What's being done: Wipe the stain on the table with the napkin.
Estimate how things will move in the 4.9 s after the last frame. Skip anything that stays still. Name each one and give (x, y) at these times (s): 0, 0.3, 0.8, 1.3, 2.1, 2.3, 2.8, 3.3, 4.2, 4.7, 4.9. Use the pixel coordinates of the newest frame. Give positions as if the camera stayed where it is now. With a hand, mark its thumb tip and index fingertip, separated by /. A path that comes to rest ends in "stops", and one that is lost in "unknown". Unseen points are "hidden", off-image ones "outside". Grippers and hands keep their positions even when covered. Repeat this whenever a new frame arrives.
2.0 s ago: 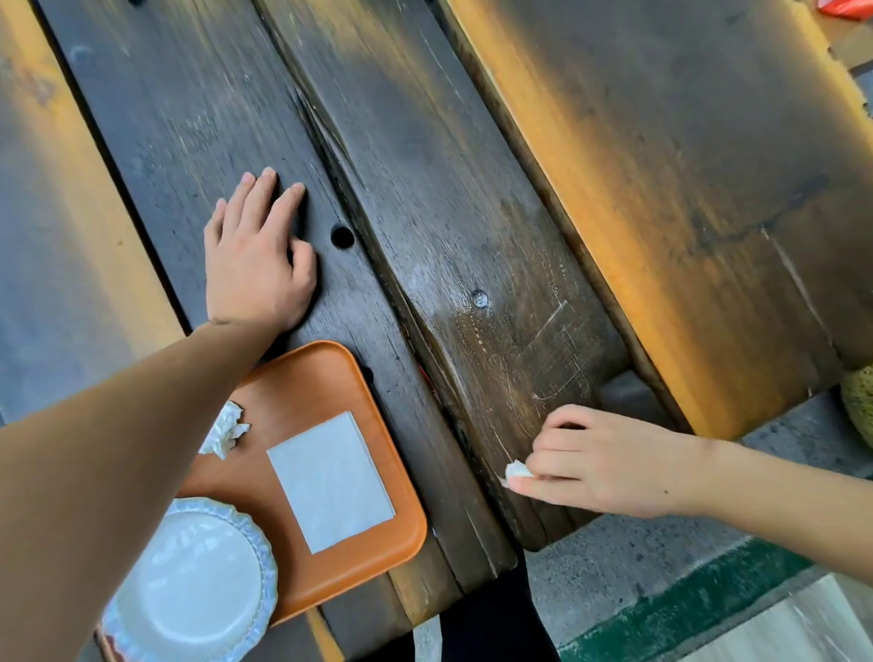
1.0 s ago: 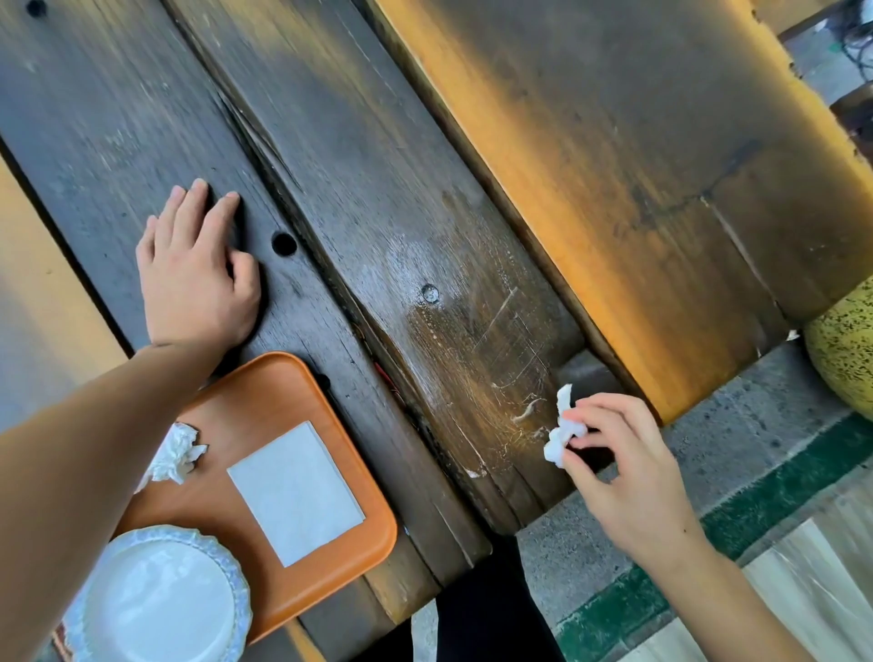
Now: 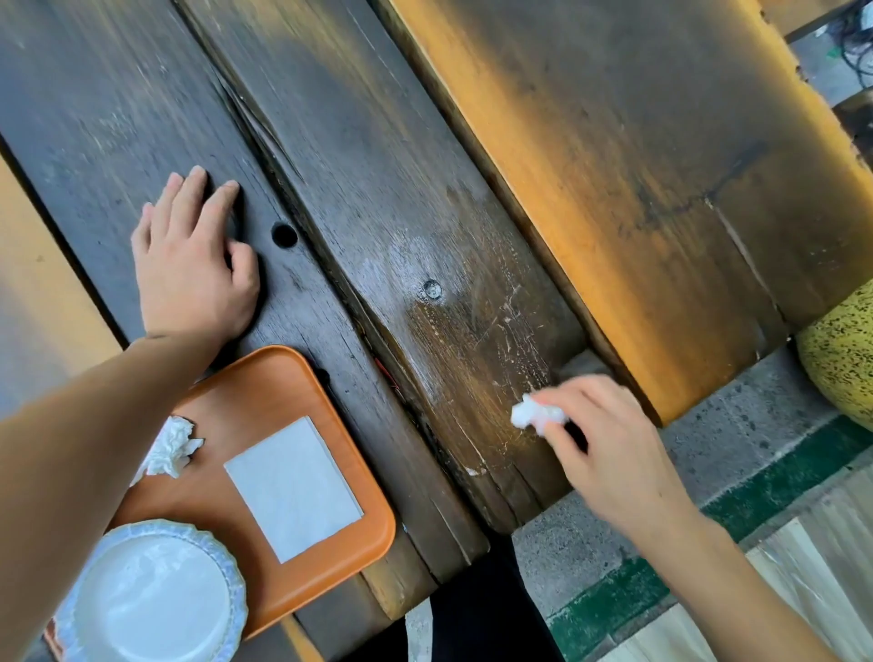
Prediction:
small crumpled white napkin wad: (535, 414) (557, 456) (549, 356) (537, 450) (497, 324) (515, 430) (554, 445) (533, 454) (515, 377) (558, 446) (534, 489)
right hand: (551, 418)/(534, 403) (578, 449)/(553, 448) (553, 359)/(557, 351) (540, 466)/(540, 461) (511, 321)/(507, 323) (532, 436)/(523, 424) (560, 446)/(544, 428) (549, 517)/(526, 452) (530, 383)/(520, 371) (577, 462)/(559, 429) (565, 509)/(536, 485)

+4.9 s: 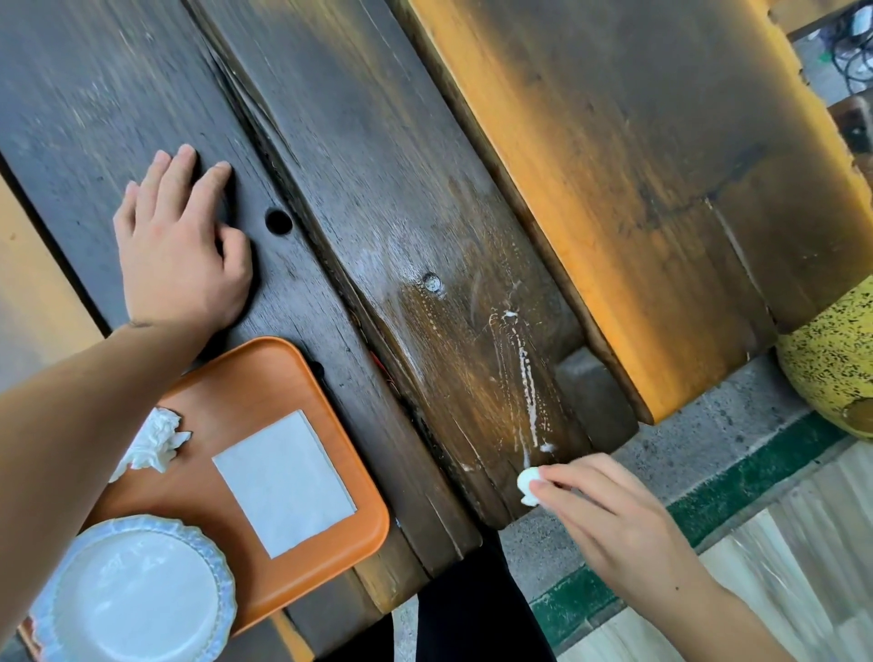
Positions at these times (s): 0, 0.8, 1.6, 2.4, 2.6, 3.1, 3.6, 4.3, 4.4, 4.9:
small crumpled white napkin wad: (529, 485) (555, 476) (558, 448) (484, 407) (454, 477) (582, 454) (506, 443) (568, 451) (538, 444) (538, 493)
right hand: (559, 505)/(531, 481) (578, 492)/(558, 474) (572, 463)/(565, 448) (493, 414)/(491, 404) (464, 487)/(462, 485) (574, 474)/(585, 464) (495, 454)/(509, 446) (557, 458)/(568, 455) (527, 453)/(536, 447) (533, 510)/(531, 487)

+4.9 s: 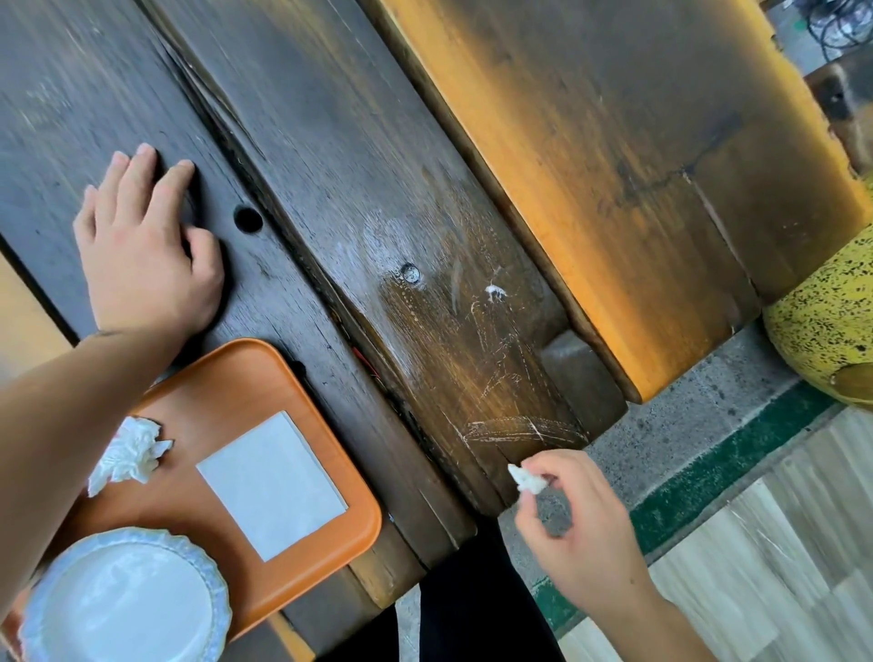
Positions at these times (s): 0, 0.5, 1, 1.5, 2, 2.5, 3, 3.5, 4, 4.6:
small crumpled white napkin wad: (528, 479) (520, 397) (515, 473) (496, 256) (460, 297) (412, 278) (427, 244) (398, 235) (445, 285) (441, 368)
right hand: (524, 496)/(521, 473) (538, 404)/(517, 391) (531, 479)/(513, 464) (499, 255)/(492, 250) (465, 298)/(459, 291) (417, 281)/(421, 282) (419, 247)/(421, 253) (407, 231)/(395, 224) (449, 289)/(434, 275) (457, 363)/(444, 355)

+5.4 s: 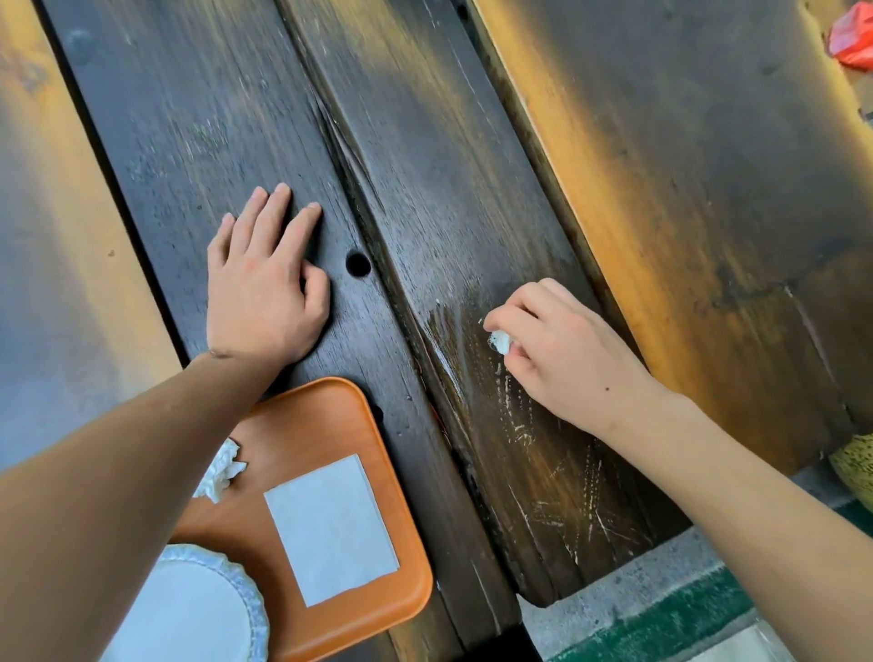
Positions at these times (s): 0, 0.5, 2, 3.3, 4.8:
small crumpled white napkin wad: (501, 341) (567, 344) (525, 384) (517, 359) (508, 425)
right hand: (518, 342)/(498, 329) (567, 353)/(580, 318) (530, 392)/(518, 384) (521, 363)/(493, 333) (519, 428)/(507, 424)

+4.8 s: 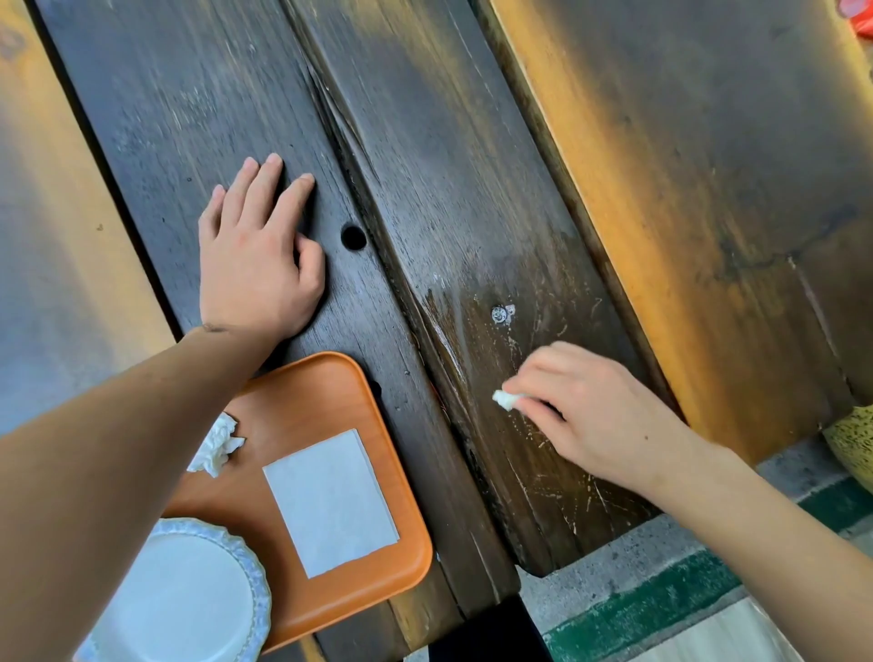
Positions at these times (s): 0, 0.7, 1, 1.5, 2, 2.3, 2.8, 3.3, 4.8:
small crumpled white napkin wad: (507, 399) (517, 327) (530, 437) (549, 372) (598, 281) (576, 450) (570, 319) (602, 294) (593, 438)
right hand: (519, 402)/(507, 398) (522, 329)/(516, 324) (542, 436)/(526, 433) (558, 377)/(551, 375) (604, 279)/(596, 275) (589, 462)/(573, 446) (578, 325)/(574, 320) (602, 294)/(599, 290) (589, 433)/(588, 449)

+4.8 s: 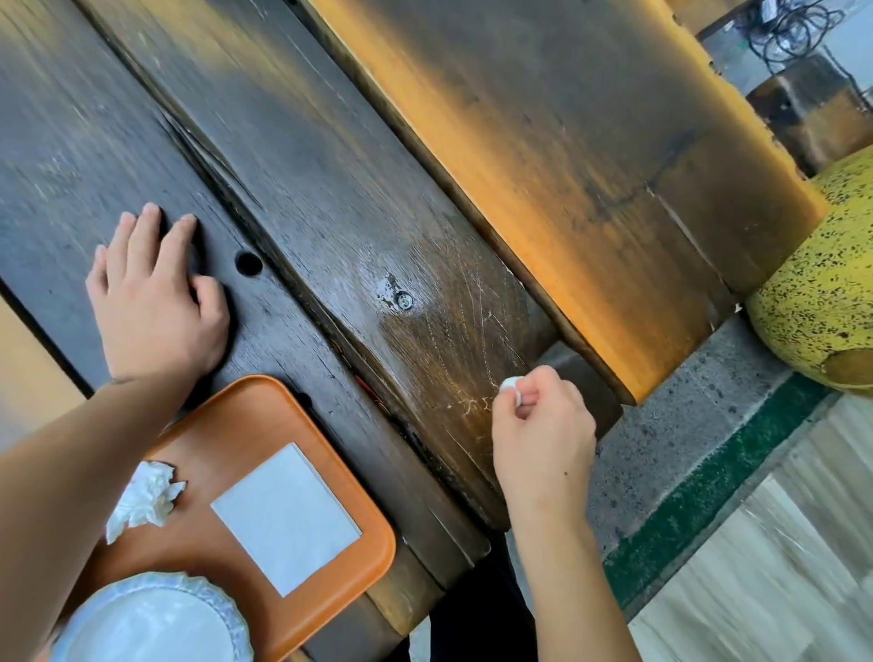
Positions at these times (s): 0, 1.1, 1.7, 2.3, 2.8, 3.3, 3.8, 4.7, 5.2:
small crumpled white napkin wad: (513, 389) (515, 374) (496, 384) (440, 405) (529, 366) (498, 370) (463, 380) (445, 445) (237, 426)
right hand: (509, 386)/(511, 400) (516, 380)/(513, 382) (498, 394)/(492, 389) (443, 415)/(439, 412) (531, 375)/(541, 368) (500, 386)/(504, 376) (471, 396)/(469, 391) (466, 440)/(455, 449) (258, 419)/(249, 423)

